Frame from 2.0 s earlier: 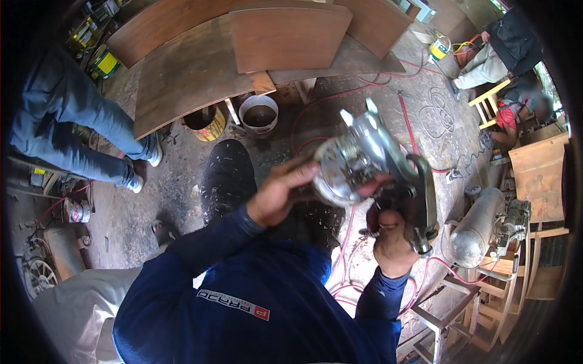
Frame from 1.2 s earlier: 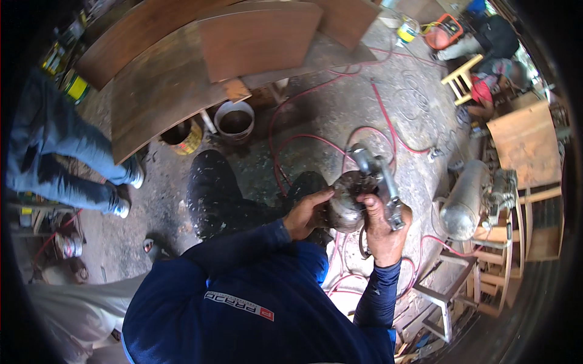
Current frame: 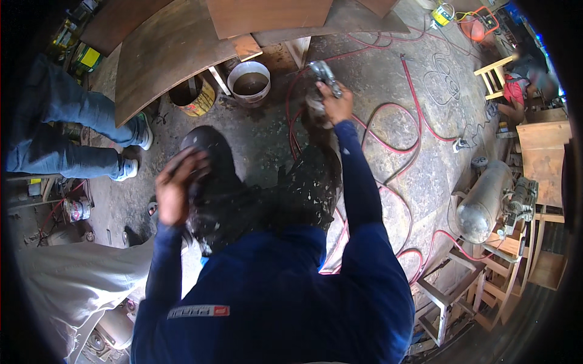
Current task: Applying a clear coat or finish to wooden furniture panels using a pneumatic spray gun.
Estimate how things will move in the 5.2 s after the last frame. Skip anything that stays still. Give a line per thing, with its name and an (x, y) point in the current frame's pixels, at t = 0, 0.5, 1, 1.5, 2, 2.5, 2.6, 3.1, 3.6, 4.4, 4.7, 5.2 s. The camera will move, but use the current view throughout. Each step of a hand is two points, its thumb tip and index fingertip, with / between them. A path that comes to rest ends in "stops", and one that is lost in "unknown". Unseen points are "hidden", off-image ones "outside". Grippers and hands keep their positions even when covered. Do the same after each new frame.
metal spray gun with cup: (322, 91) (325, 77) (321, 69) stops
short brown wooden panel: (269, 15) (269, 15) (269, 15) (269, 15) (278, 6) (285, 17) (299, 21) (459, 162) (436, 241) (429, 234) stops
left hand: (186, 162)/(193, 148) (159, 176)/(162, 169) (198, 66)/(192, 52) (203, 66)/(199, 53) (189, 72)/(194, 68) (193, 52)/(200, 35) (188, 48)/(190, 34) (242, 18)/(238, 10) (239, 17)/(232, 10) (245, 30)/(239, 22) (265, 28)/(257, 18) (274, 29)/(264, 17)
right hand: (318, 84)/(322, 84) (329, 70)/(329, 74) (321, 74)/(331, 72) (345, 30)/(341, 46) (274, 56)/(271, 64) (247, 79)/(256, 74) (264, 78)/(274, 78) (401, 161)/(407, 168) (412, 217)/(408, 223) (390, 144)/(390, 147) (396, 15)/(403, 19) outside

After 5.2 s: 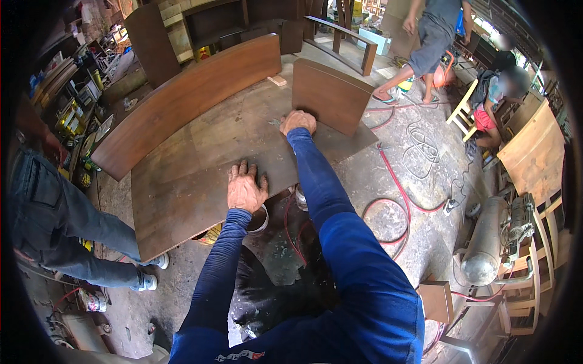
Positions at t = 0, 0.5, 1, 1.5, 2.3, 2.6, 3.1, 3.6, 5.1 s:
short brown wooden panel: (330, 96) (330, 98) (347, 124) (358, 142) (448, 213) (453, 240) (446, 254) stops
left hand: (263, 178)/(252, 165) (261, 177)/(251, 165) (258, 176)/(249, 165) (258, 175)/(251, 162) (247, 172)/(240, 158) (242, 172)/(238, 160) (237, 171)/(232, 160) (245, 181)/(240, 165) (107, 257)/(70, 252)
right hand: (280, 120)/(295, 121) (285, 125)/(300, 120) (315, 175)/(330, 167) (330, 193)/(340, 190) (404, 242)/(411, 244) (416, 252)/(419, 257) (411, 256)/(415, 264) (386, 267)/(393, 272) unknown

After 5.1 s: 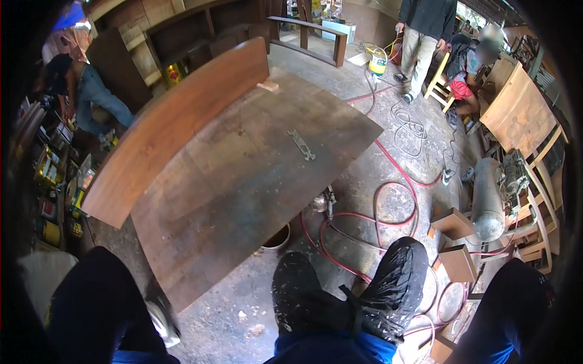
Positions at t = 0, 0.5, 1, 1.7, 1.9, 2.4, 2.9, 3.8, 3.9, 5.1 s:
metal spray gun with cup: (324, 201) (324, 201) (324, 201) (324, 201) (324, 201) (318, 193) (360, 231) (440, 247) (442, 250) (205, 356)
long brown wooden panel: (173, 123) (178, 117) (185, 116) (248, 128) (257, 126) (261, 119) (259, 128) (240, 140) stops
left hand: outside (176, 109)/(157, 77) (187, 105)/(179, 86) (254, 124)/(251, 104) (273, 122)/(269, 100) (219, 152)/(199, 122) (222, 150)/(204, 120) (191, 87)/(181, 61) (179, 64)/(173, 43) (264, 304)/(265, 285)

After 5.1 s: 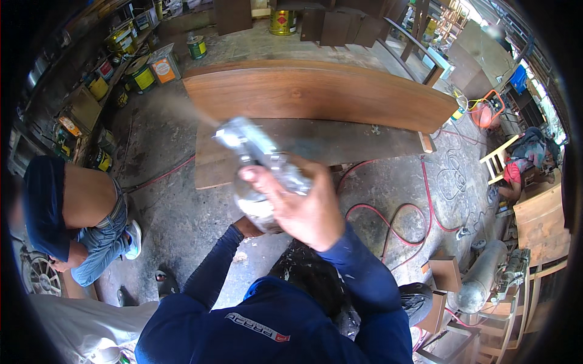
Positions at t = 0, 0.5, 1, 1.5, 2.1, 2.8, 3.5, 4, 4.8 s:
metal spray gun with cup: (260, 171) (470, 218) (335, 200) (419, 210) (338, 210) (456, 224) (356, 192) (449, 209) (272, 143)
left hand: (275, 221)/(284, 208) (299, 228)/(302, 222) (303, 232)/(307, 223) (279, 233)/(282, 225) (200, 161)/(193, 159) (198, 163)/(197, 161) (207, 139)/(206, 138) (204, 120)/(206, 121) (207, 121)/(206, 123)
right hand: (250, 176)/(250, 177) (489, 208)/(478, 214) (340, 223)/(337, 214) (434, 221)/(422, 224) (341, 231)/(344, 221) (471, 212)/(463, 221) (338, 200)/(338, 197) (471, 191)/(463, 199) (257, 162)/(264, 158)

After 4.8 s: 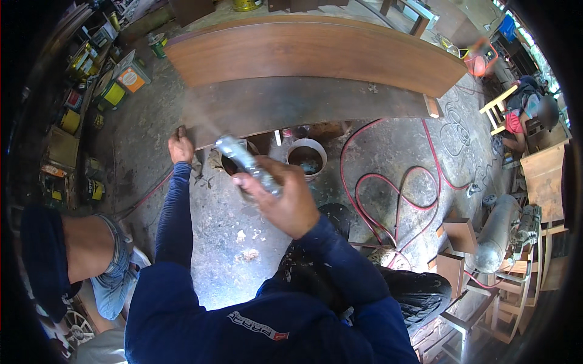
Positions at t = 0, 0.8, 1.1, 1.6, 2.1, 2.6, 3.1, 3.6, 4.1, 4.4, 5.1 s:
metal spray gun with cup: (248, 166) (446, 196) (464, 198) (405, 184) (463, 198) (269, 203) (246, 180) (216, 151) (361, 180) (447, 183) (436, 203)
left hand: (181, 127)/(181, 128) (173, 128)/(171, 127) (171, 128)/(168, 129) (172, 128)/(169, 128) (177, 128)/(175, 127) (188, 140)/(190, 141) (191, 141)/(192, 140) (193, 143)/(194, 141) (186, 145)/(188, 143) (178, 146)/(172, 143) (160, 143)/(153, 151)
right hand: (238, 181)/(247, 169) (455, 194)/(448, 199) (474, 186)/(467, 194) (410, 186)/(407, 186) (475, 185)/(467, 195) (259, 210)/(266, 197) (232, 189)/(246, 180) (204, 158)/(224, 154) (363, 197)/(362, 183) (442, 188)/(447, 187) (440, 205)/(436, 213)

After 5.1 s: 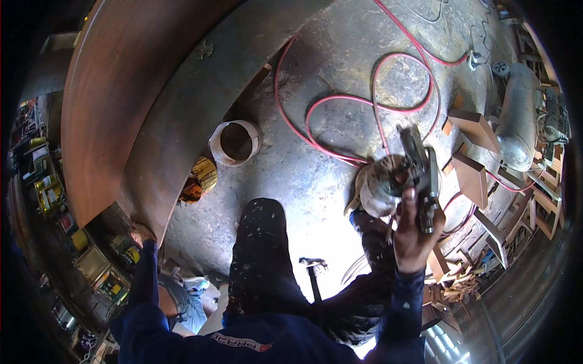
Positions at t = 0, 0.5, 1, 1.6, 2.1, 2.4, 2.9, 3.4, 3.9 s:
metal spray gun with cup: (403, 180) (332, 260) (254, 260) (132, 287) (138, 293) (148, 293) (130, 295) (135, 292) (174, 293)
left hand: (131, 219)/(133, 223) (128, 209)/(130, 205) (140, 207)/(131, 200) (130, 185)/(124, 177) (126, 189)/(124, 181) (125, 187)/(126, 178) (127, 189)/(124, 182) (126, 186)/(127, 177) (126, 185)/(123, 177)
right hand: (407, 189)/(404, 195) (327, 294)/(350, 266) (254, 277)/(272, 261) (136, 294)/(129, 281) (146, 300)/(137, 292) (157, 301)/(150, 293) (140, 303)/(128, 291) (146, 298)/(135, 292) (183, 304)/(185, 295)

